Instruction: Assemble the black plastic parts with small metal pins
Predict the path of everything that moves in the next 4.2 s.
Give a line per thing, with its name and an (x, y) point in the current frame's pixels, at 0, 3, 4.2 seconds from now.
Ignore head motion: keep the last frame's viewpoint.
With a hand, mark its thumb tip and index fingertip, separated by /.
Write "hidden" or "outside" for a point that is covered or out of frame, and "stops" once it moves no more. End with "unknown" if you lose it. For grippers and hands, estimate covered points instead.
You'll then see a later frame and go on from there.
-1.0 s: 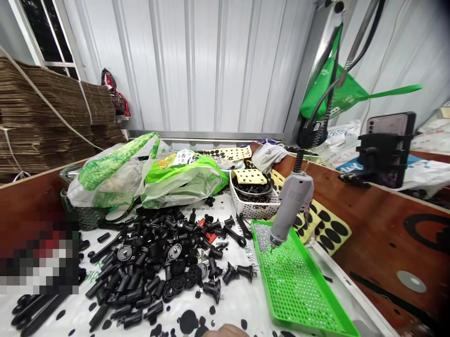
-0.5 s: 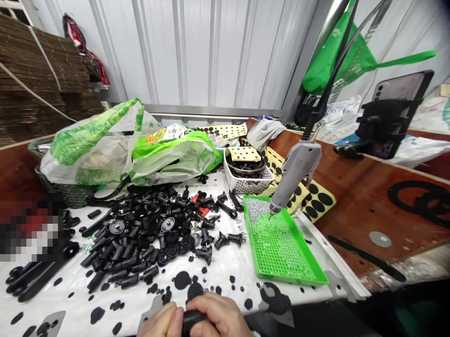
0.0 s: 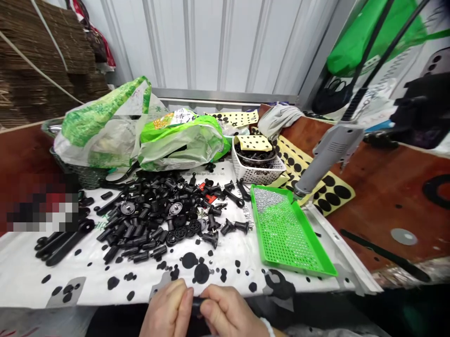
round gray-black disc: (202, 226) (202, 226) (215, 210)
left hand: (186, 294)/(190, 308) (99, 222)/(103, 222) (159, 237)/(162, 234)
right hand: (201, 303)/(207, 323) (204, 172)/(205, 169) (219, 217)/(210, 201)

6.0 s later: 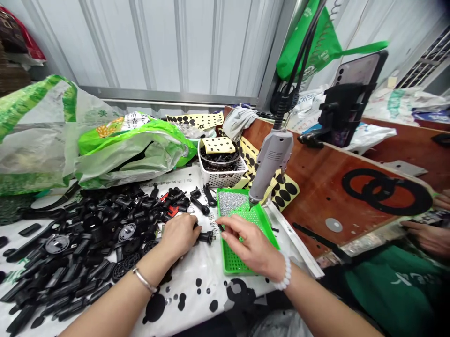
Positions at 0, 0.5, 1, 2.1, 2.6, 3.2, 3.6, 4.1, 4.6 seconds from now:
black flanged plastic tube: hidden (200, 239) (189, 263) (169, 272) (168, 280) (166, 292) (161, 304) (172, 302) (166, 302)
left hand: (199, 225)/(198, 228) (195, 236)/(200, 235) (182, 261)/(191, 253) (160, 273)/(159, 275) (155, 292)/(157, 293) (155, 301)/(152, 303) (157, 297)/(153, 315) (164, 297)/(157, 309) (148, 307)/(149, 322)
right hand: (225, 233)/(216, 225) (219, 238)/(214, 232) (194, 276)/(189, 248) (178, 277)/(165, 265) (172, 284)/(161, 279) (168, 301)/(157, 288) (176, 312)/(153, 308) (184, 303)/(166, 295) (166, 307)/(163, 296)

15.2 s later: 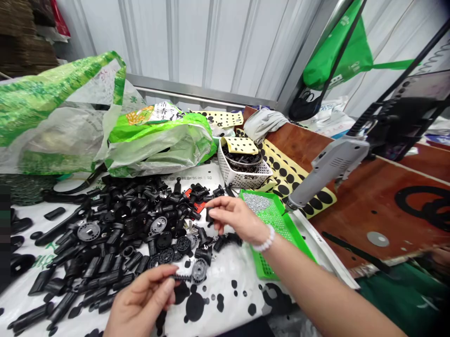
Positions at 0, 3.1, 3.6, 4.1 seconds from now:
black plastic sleeve: hidden (207, 307) (208, 303) (197, 301)
left hand: (173, 276)/(174, 266) (206, 288)/(196, 312) (199, 283)/(192, 307) (185, 292)/(187, 307)
right hand: (207, 211)/(204, 208) (219, 302)/(212, 312) unknown

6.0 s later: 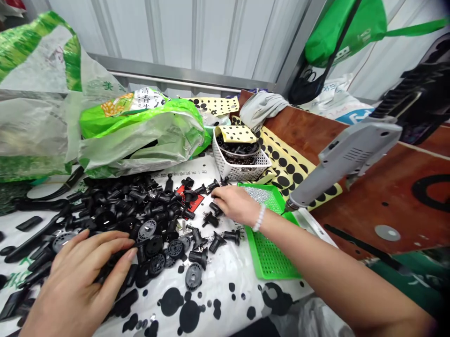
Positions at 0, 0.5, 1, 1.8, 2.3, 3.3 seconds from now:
black plastic sleeve: hidden hidden hidden (237, 301) (255, 302) (245, 301)
thin black pin with spring: hidden hidden hidden (223, 258) (223, 258) (230, 301)

